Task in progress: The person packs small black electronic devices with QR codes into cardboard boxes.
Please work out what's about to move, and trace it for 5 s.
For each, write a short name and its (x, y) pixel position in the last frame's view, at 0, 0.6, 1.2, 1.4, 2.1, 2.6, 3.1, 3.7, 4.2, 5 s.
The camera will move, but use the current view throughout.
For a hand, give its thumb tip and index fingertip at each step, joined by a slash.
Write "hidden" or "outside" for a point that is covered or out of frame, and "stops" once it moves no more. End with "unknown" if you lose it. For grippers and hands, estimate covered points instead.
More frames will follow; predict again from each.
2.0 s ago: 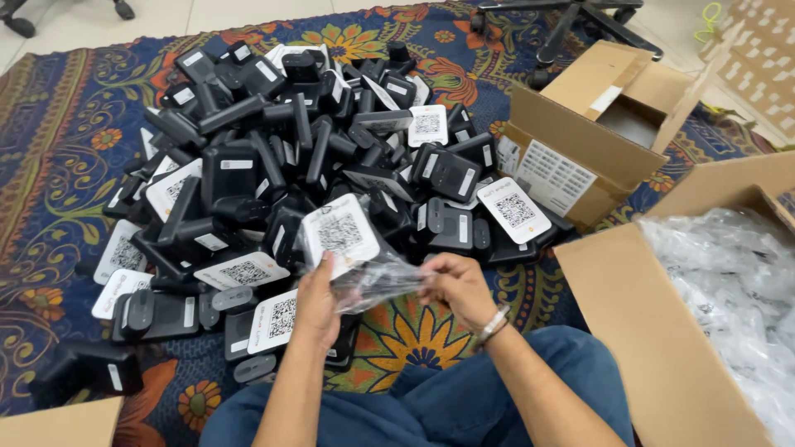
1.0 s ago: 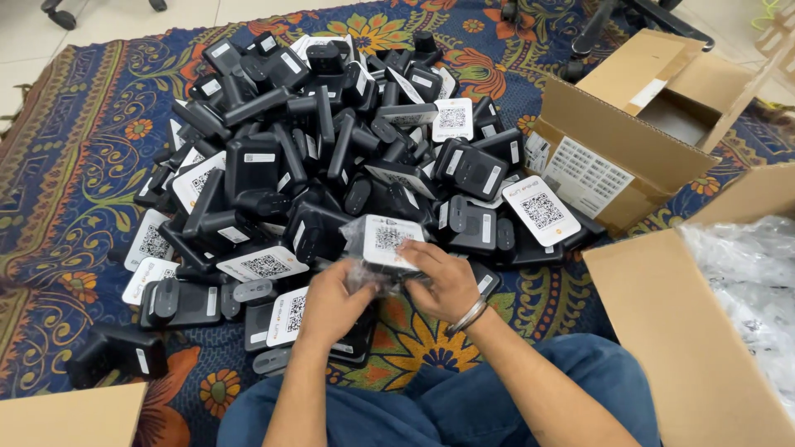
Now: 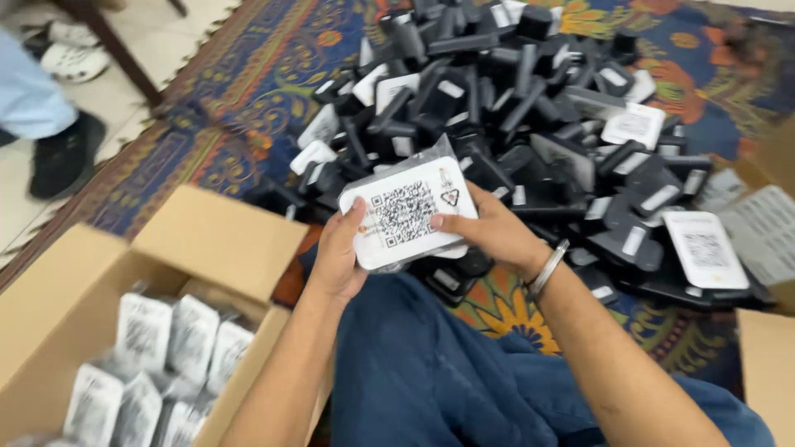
black device with white QR face: (407, 212) outside outside outside outside outside hidden hidden hidden hidden
clear plastic bag: (407, 209) outside outside outside outside outside hidden hidden hidden hidden
clear plastic bag: hidden hidden hidden hidden hidden hidden hidden hidden outside (616, 244)
left hand: (360, 202)/(384, 197) (38, 444)/(56, 434) outside outside outside (237, 286)/(230, 272) (668, 284)/(659, 275) outside outside (588, 216)/(596, 208)
right hand: (435, 220)/(430, 185) (86, 422)/(107, 371) outside outside outside (256, 271)/(251, 269) (684, 286)/(677, 282) outside outside (648, 264)/(644, 250)

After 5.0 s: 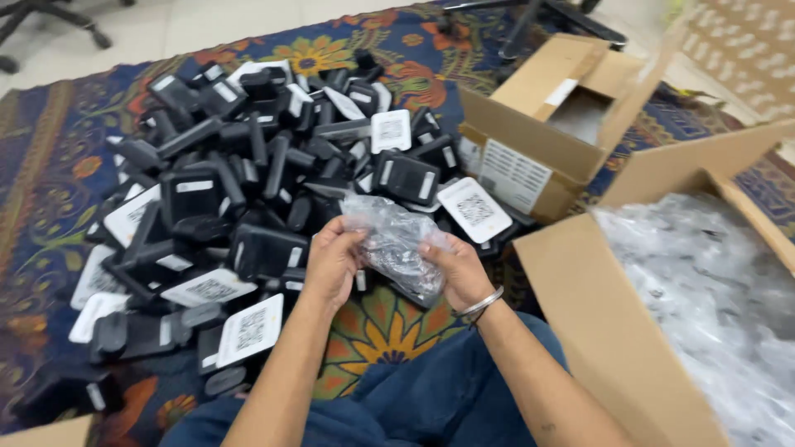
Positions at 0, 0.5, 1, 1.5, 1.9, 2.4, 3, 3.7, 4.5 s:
black device with white QR face: (413, 233) (413, 233) (413, 233) (413, 233) (413, 233) (413, 233) (409, 232) (393, 242) (365, 305)
clear plastic bag: (395, 245) (311, 289) (296, 284) (315, 278) (320, 272) (323, 270) (330, 274) (320, 279) (306, 262)
left hand: (361, 235)/(365, 225) (236, 280)/(235, 280) (210, 283)/(217, 289) (207, 282)/(219, 268) (338, 309)/(337, 303) (324, 309)/(319, 304) (325, 253)/(321, 251) (318, 263)/(314, 258) (312, 265)/(319, 279)
right hand: (424, 248)/(421, 236) (383, 279)/(381, 275) (389, 280)/(383, 258) (364, 295)/(376, 295) (355, 313)/(365, 312) (366, 301)/(361, 294) (396, 266)/(402, 223) (411, 244)/(408, 228) (383, 303)/(366, 290)

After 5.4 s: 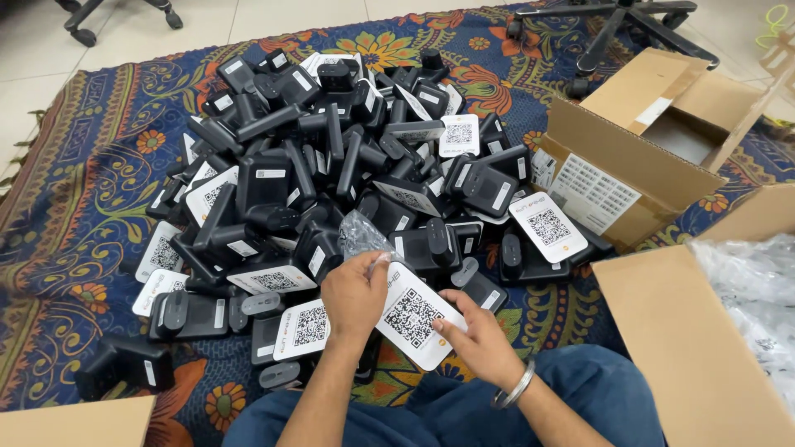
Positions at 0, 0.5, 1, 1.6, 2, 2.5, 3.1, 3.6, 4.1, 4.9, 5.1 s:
black device with white QR face: (416, 317) (430, 288) (433, 303) (426, 303) (415, 284) (431, 290) (432, 315) (457, 331) (463, 327) (443, 298) (419, 271)
clear plastic bag: (364, 238) (369, 233) (389, 235) (401, 257) (420, 270) (437, 287) (432, 312) (462, 335) (470, 339) (446, 298) (418, 270)
left hand: (386, 256)/(383, 254) (385, 249)/(381, 256) (404, 271)/(409, 265) (435, 290)/(434, 283) (488, 316)/(486, 312) (470, 299)/(461, 308) (376, 308)/(376, 306) (425, 300)/(415, 322) (442, 346)/(419, 313) (420, 285)/(440, 306) (412, 285)/(414, 279)
right hand: (436, 323)/(436, 299) (461, 309)/(459, 286) (460, 305)/(454, 285) (451, 313)/(454, 297) (458, 317)/(451, 292) (456, 306)/(449, 298) (474, 298)/(474, 289) (504, 289)/(500, 289) (491, 305)/(493, 300) (469, 322)/(458, 297) (445, 338)/(460, 276)

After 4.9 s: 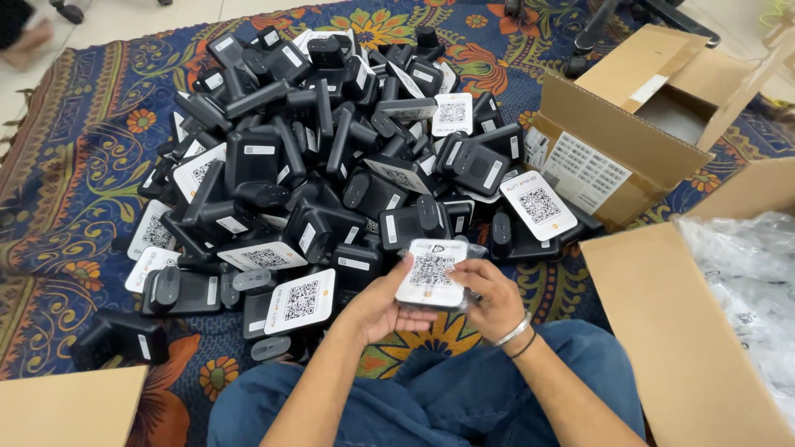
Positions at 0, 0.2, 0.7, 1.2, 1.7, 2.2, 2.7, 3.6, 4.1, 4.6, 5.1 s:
black device with white QR face: (434, 273) (409, 246) (289, 309) outside outside outside outside hidden hidden hidden hidden
clear plastic bag: (436, 273) (409, 246) (285, 297) outside outside outside outside hidden hidden hidden hidden
clear plastic bag: hidden hidden hidden hidden hidden hidden hidden hidden hidden (794, 369) outside
left hand: (411, 261)/(431, 282) (402, 260)/(405, 255) (278, 320)/(286, 297) outside outside outside outside (247, 307)/(230, 285) (667, 265)/(659, 242) (763, 381)/(762, 343) (781, 361)/(750, 299)
right hand: (459, 297)/(448, 272) (434, 312)/(449, 251) (316, 340)/(306, 307) outside outside outside outside (285, 297)/(284, 282) (684, 273)/(676, 263) outside outside

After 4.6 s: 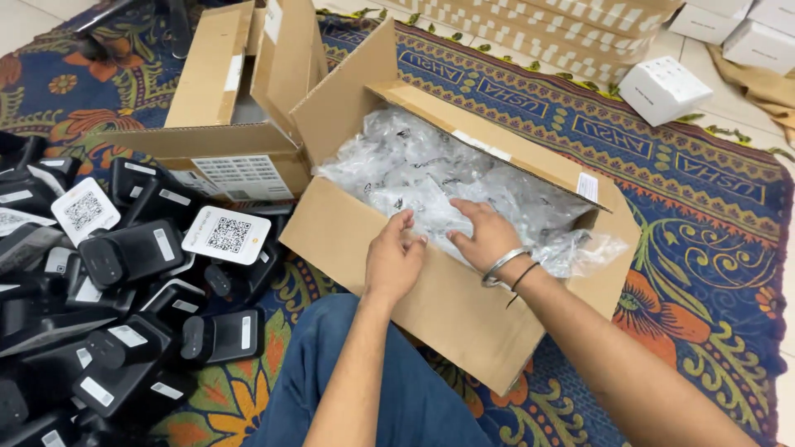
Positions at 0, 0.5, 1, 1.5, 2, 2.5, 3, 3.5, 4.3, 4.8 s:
black device with white QR face: (124, 354) (124, 354) (124, 354) (124, 354) (124, 354) (124, 354) (123, 342) (94, 407) outside outside
clear plastic bag: (432, 214) (436, 212) (301, 263) outside outside outside outside outside outside outside
left hand: (422, 238)/(409, 212) (413, 221)/(377, 195) (219, 250)/(242, 234) outside outside outside outside outside/(93, 438) outside outside
right hand: (452, 233)/(454, 202) (453, 181)/(456, 185) (329, 213)/(331, 218) outside (95, 410)/(95, 403) (135, 370)/(156, 379) (147, 354)/(164, 352) (152, 416)/(129, 394) (142, 417)/(127, 435) (145, 422)/(123, 428)

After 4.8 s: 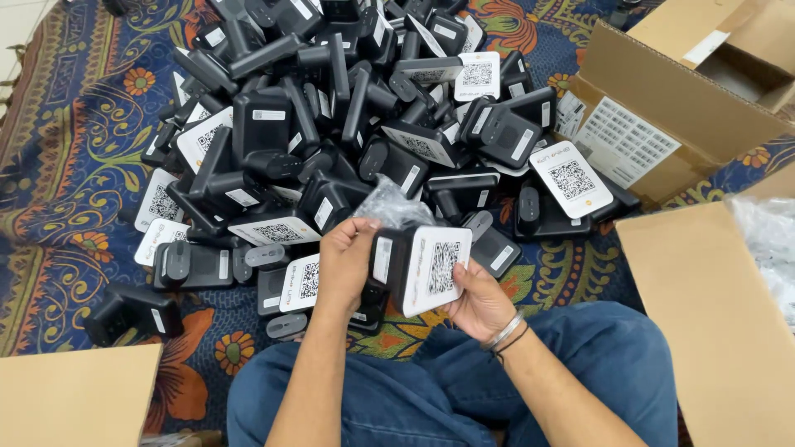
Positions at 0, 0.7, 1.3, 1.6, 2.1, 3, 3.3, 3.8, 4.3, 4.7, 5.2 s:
black device with white QR face: (422, 267) (442, 242) (437, 241) (459, 271) (442, 282) (451, 300) (448, 283) (230, 336) outside outside outside
clear plastic bag: (390, 207) (408, 217) (434, 235) (459, 269) (440, 281) (454, 309) (447, 294) (234, 330) outside outside outside
left hand: (375, 221)/(385, 228) (433, 252)/(416, 261) (487, 286)/(484, 285) (454, 238)/(456, 249) (381, 277)/(378, 275) (436, 304)/(422, 271) (433, 292)/(398, 291) (251, 360)/(259, 331) outside outside outside
right hand: (460, 266)/(438, 254) (468, 263)/(455, 250) (466, 270)/(451, 275) (457, 261)/(496, 242) (485, 261)/(479, 250) (468, 304)/(470, 248) (465, 292)/(458, 271) (303, 374)/(303, 279) outside outside outside

